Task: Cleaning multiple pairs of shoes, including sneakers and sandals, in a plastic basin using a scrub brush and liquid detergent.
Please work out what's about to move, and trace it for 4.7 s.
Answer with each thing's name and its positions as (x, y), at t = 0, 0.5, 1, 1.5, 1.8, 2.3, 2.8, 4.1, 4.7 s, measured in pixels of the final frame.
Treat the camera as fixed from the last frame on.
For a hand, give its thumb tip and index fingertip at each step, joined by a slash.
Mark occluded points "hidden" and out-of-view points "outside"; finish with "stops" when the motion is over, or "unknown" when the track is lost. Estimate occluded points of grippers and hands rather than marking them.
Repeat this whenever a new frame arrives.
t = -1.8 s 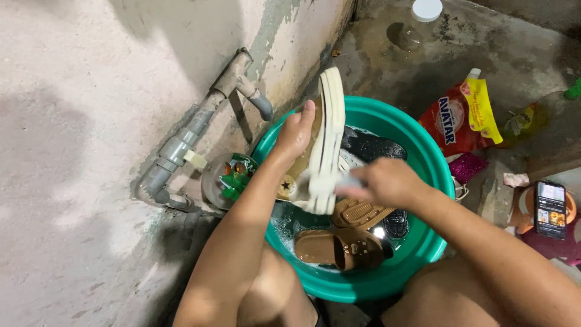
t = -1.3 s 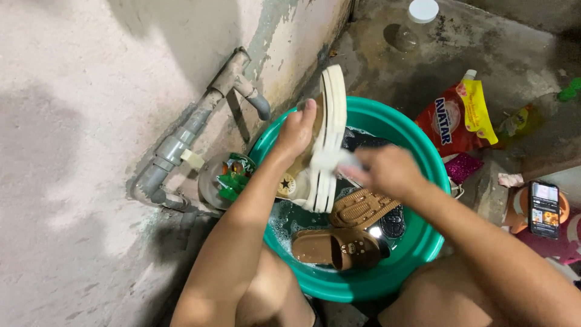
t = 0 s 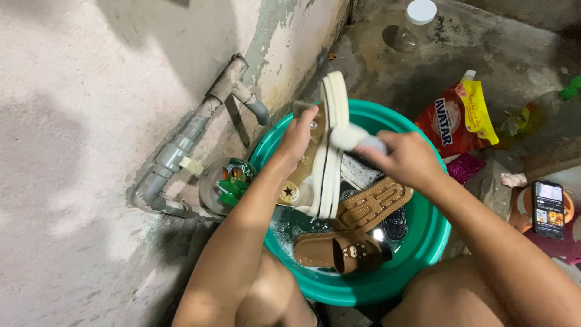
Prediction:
cream and tan high-top sneaker: (321, 150) (345, 134) (339, 130) (335, 138) (338, 141) (340, 147) (339, 159) (329, 149) (329, 160)
white and grey scrub brush: (366, 144) (391, 112) (382, 125) (351, 176) (358, 162) (372, 135) (354, 163) (336, 185) (356, 149)
left hand: (320, 107)/(324, 119) (324, 106)/(318, 126) (326, 105)/(343, 108) (312, 109)/(330, 114) (328, 99)/(342, 108) (316, 119)/(333, 105) (324, 135)/(342, 132) (318, 126)/(326, 98) (324, 143)/(337, 113)
right hand: (361, 152)/(378, 152) (361, 122)/(372, 129) (376, 135)/(389, 142) (347, 182)/(370, 173) (350, 168)/(371, 165) (368, 144)/(389, 146) (351, 175)/(368, 167) (328, 195)/(348, 186) (350, 159)/(364, 149)

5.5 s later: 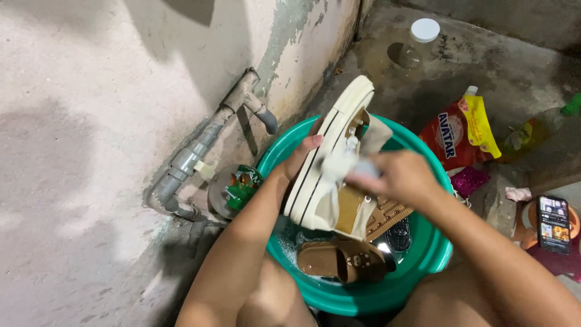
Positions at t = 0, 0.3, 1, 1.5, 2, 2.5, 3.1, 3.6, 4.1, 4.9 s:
cream and tan high-top sneaker: (335, 162) (334, 166) (335, 165) (340, 171) (339, 169) (342, 159) (337, 156) (325, 129) stops
white and grey scrub brush: (357, 168) (369, 153) (366, 170) (392, 133) (389, 131) (348, 193) (376, 138) (393, 153) (351, 186) (299, 227)
left hand: (324, 135)/(336, 117) (325, 142)/(342, 121) (323, 142)/(348, 135) (327, 137)/(351, 128) (332, 152)/(340, 112) (330, 124)/(349, 119) (318, 121)/(337, 121) (285, 102)/(310, 106) (269, 100)/(299, 106) (277, 102)/(310, 107)
right hand: (350, 181)/(369, 173) (361, 165)/(380, 164) (356, 183)/(377, 179) (382, 143)/(399, 148) (378, 141)/(395, 147) (342, 204)/(358, 197) (368, 149)/(388, 144) (393, 152)/(395, 151) (354, 181)/(358, 181) (299, 225)/(298, 225)

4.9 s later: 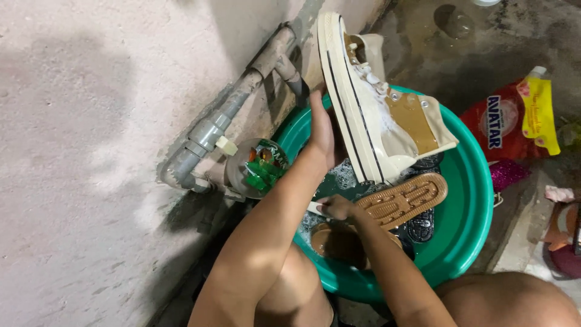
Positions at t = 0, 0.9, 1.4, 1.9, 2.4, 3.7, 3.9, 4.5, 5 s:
cream and tan high-top sneaker: (372, 107) hidden hidden hidden (381, 116) (380, 141) (378, 143) (380, 135) (379, 127)
white and grey scrub brush: (318, 209) (407, 140) (402, 171) (417, 144) (411, 152) (444, 113) (443, 105) (444, 110) (398, 141)
right hand: (317, 207)/(316, 206) (418, 150)/(406, 127) (410, 184)/(398, 162) (423, 161)/(420, 133) (419, 168)/(413, 143) (436, 135)/(450, 102) (436, 126)/(448, 94) (437, 132)/(447, 99) (408, 160)/(406, 134)

